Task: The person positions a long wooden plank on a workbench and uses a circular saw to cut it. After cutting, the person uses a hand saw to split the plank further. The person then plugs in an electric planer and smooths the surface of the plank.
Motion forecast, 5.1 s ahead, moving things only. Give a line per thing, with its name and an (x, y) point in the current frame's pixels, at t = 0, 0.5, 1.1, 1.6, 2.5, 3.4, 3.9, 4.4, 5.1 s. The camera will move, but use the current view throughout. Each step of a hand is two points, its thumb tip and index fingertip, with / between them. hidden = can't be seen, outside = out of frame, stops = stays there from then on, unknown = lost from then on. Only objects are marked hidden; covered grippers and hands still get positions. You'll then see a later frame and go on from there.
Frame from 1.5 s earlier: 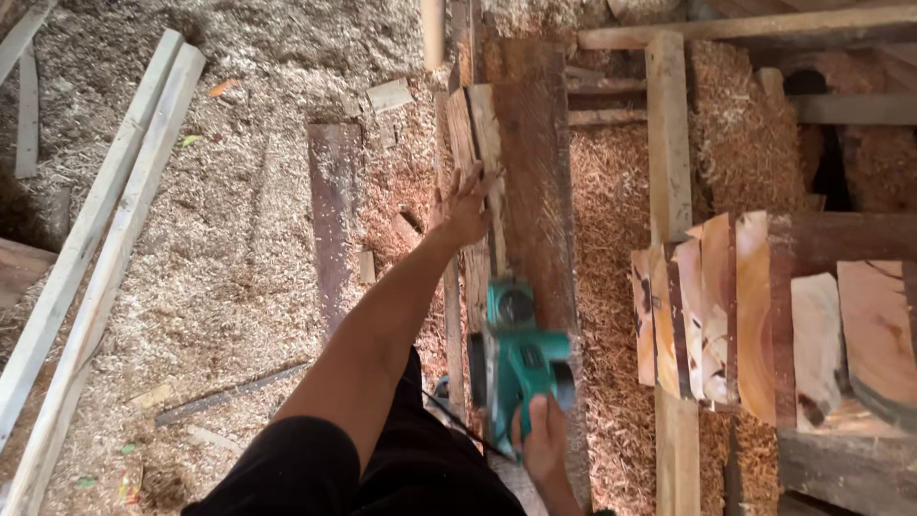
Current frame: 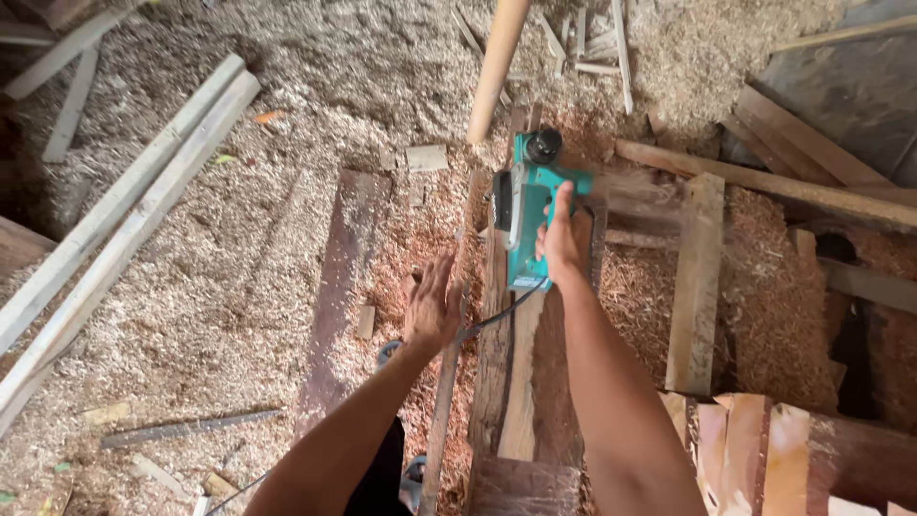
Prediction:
teal electric planer: (533, 209) (539, 411) (534, 473) (549, 342) (562, 218) outside outside (515, 479) (519, 401)
left hand: (462, 281)/(451, 253) (500, 296)/(490, 260) (521, 325)/(514, 272) (492, 292)/(481, 256) (497, 272)/(486, 245) (563, 484)/(566, 464) (538, 356)/(546, 300) (523, 331)/(529, 290) (534, 352)/(538, 321)
right hand: (570, 181)/(548, 213) (575, 428)/(539, 437) (559, 502)/outside (579, 347)/(547, 356) (597, 196)/(566, 214) outside outside outside (538, 413)/(513, 423)

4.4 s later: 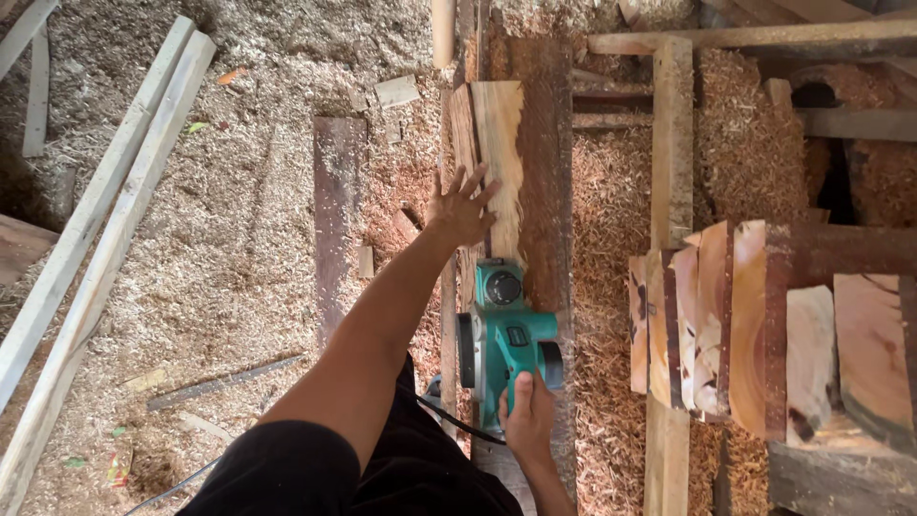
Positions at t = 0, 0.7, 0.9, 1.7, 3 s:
teal electric planer: (510, 345) (503, 275) (502, 256) (490, 127) (553, 338)
left hand: (501, 215)/(502, 176) (511, 227)/(512, 200) (515, 205)/(506, 182) (507, 253)/(502, 239) (520, 244)/(504, 167)
right hand: (526, 373)/(506, 383) (520, 279)/(501, 297) (520, 256)/(500, 273) (510, 111)/(493, 143) (592, 346)/(556, 355)

